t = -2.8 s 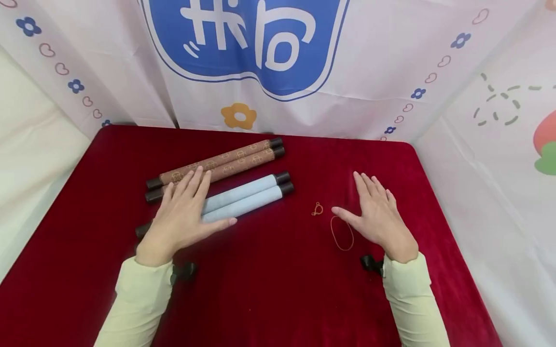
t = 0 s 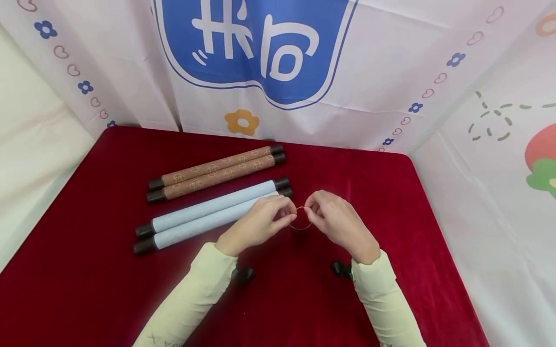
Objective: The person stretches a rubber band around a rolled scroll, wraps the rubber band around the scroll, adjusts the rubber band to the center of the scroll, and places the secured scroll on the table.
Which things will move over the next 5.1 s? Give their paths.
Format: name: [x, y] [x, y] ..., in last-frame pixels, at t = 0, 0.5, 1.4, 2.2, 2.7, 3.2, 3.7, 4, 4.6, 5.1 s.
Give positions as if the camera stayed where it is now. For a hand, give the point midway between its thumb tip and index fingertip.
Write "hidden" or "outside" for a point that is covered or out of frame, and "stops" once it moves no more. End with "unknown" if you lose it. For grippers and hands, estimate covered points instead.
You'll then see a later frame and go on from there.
tan rubber band: [301, 218] [288, 211] [294, 200] [310, 204] [308, 206] [306, 202] [296, 203] [291, 202] [271, 211] [272, 211]
left hand: [287, 216] [282, 207] [289, 208] [257, 195] [256, 198] [260, 202] [264, 210] [266, 211] [269, 215] [269, 215]
right hand: [300, 212] [294, 210] [288, 186] [296, 201] [293, 203] [290, 200] [280, 202] [274, 204] stops

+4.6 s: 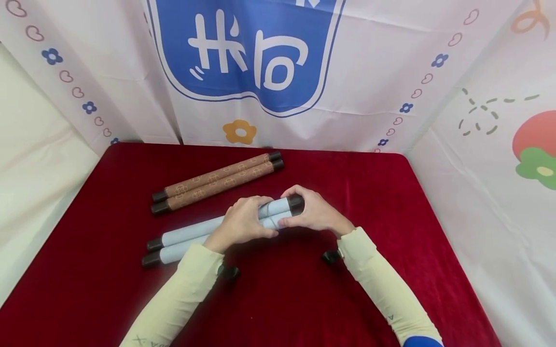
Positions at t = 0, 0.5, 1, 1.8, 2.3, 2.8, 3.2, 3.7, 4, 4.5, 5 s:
light blue rolled scroll: [219, 226] [221, 226] [221, 227] [223, 224] [226, 227] [221, 211] [216, 210] [221, 208] [221, 208] [227, 222] [232, 226]
tan rubber band: [271, 214] [272, 215] [273, 212] [282, 210] [284, 210] [284, 210] [281, 209] [294, 200] [294, 192] [293, 208] [289, 212]
left hand: [270, 218] [269, 219] [269, 219] [267, 214] [270, 217] [262, 189] [264, 196] [266, 183] [260, 183] [271, 203] [280, 200]
right hand: [273, 210] [272, 206] [270, 215] [280, 224] [276, 203] [290, 233] [273, 240] [295, 223] [299, 192] [288, 207] [291, 196]

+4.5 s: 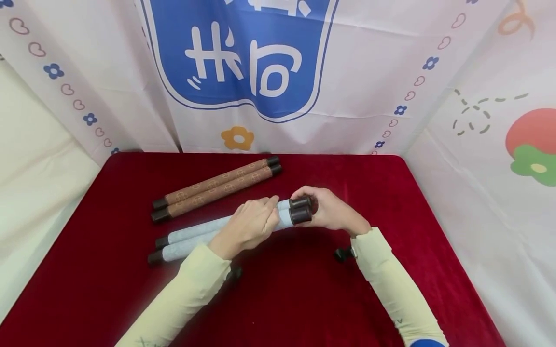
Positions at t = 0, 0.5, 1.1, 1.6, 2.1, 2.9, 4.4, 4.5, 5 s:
tan rubber band: [291, 211] [287, 216] [283, 221] [281, 221] [276, 219] [274, 220] [265, 222] stops
left hand: [269, 207] [278, 204] [286, 217] [280, 216] [271, 218] [272, 218] [268, 220] [273, 219] [265, 220]
right hand: [286, 211] [289, 199] [289, 200] [289, 199] [288, 198] [288, 198] stops

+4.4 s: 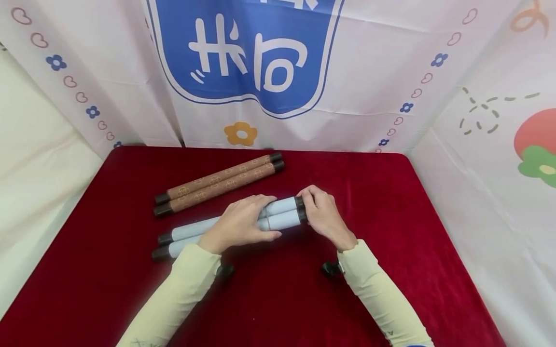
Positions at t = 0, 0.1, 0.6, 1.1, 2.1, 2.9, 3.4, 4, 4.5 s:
light blue rolled scroll: [229, 227] [230, 226] [236, 226] [242, 224] [240, 224] [239, 226] [244, 210] [248, 201] [248, 203]
tan rubber band: [268, 219] [267, 220] [264, 220] [259, 221] [249, 224] [246, 225] [248, 208] [252, 199] [253, 199]
left hand: [271, 217] [275, 216] [268, 217] [257, 223] [251, 223] [240, 227] [241, 211] [245, 202] [247, 197]
right hand: [292, 195] [293, 195] [295, 195] [298, 196] [297, 198] [303, 197] [318, 204] [313, 215] [312, 218]

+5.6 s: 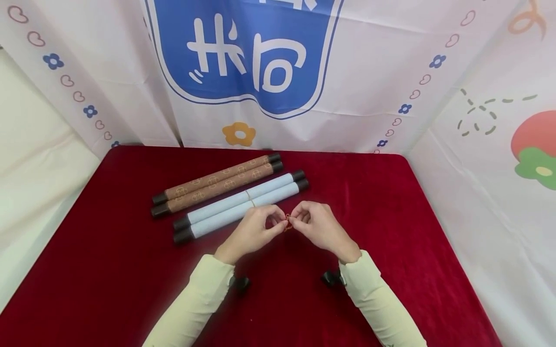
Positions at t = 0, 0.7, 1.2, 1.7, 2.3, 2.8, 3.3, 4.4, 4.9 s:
tan rubber band: [288, 222] [287, 222] [286, 217] [287, 213] [285, 213] [297, 206] [289, 214] [285, 208] [287, 237]
left hand: [279, 222] [274, 221] [274, 217] [277, 215] [272, 214] [268, 213] [281, 216] [256, 209] [280, 220]
right hand: [284, 221] [285, 220] [284, 219] [279, 222] [285, 220] [296, 209] [284, 220] [300, 211] [289, 228]

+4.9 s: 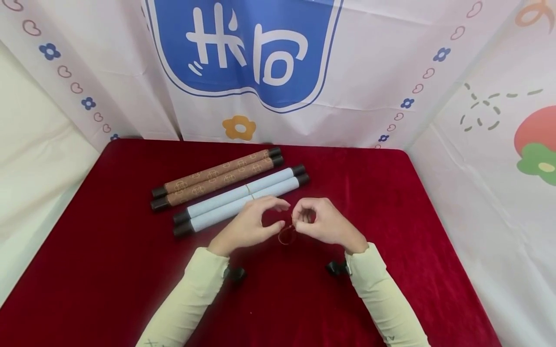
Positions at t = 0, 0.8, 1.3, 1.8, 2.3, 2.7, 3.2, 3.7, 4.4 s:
tan rubber band: [288, 232] [288, 221] [267, 228] [275, 222] [282, 213] [287, 205] [297, 205] [304, 204] [305, 199]
left hand: [280, 215] [273, 216] [265, 215] [270, 210] [280, 213] [282, 220] [254, 203] [222, 177] [220, 179]
right hand: [289, 223] [299, 219] [291, 215] [270, 217] [274, 199] [279, 196] [287, 203] [294, 204] [295, 199]

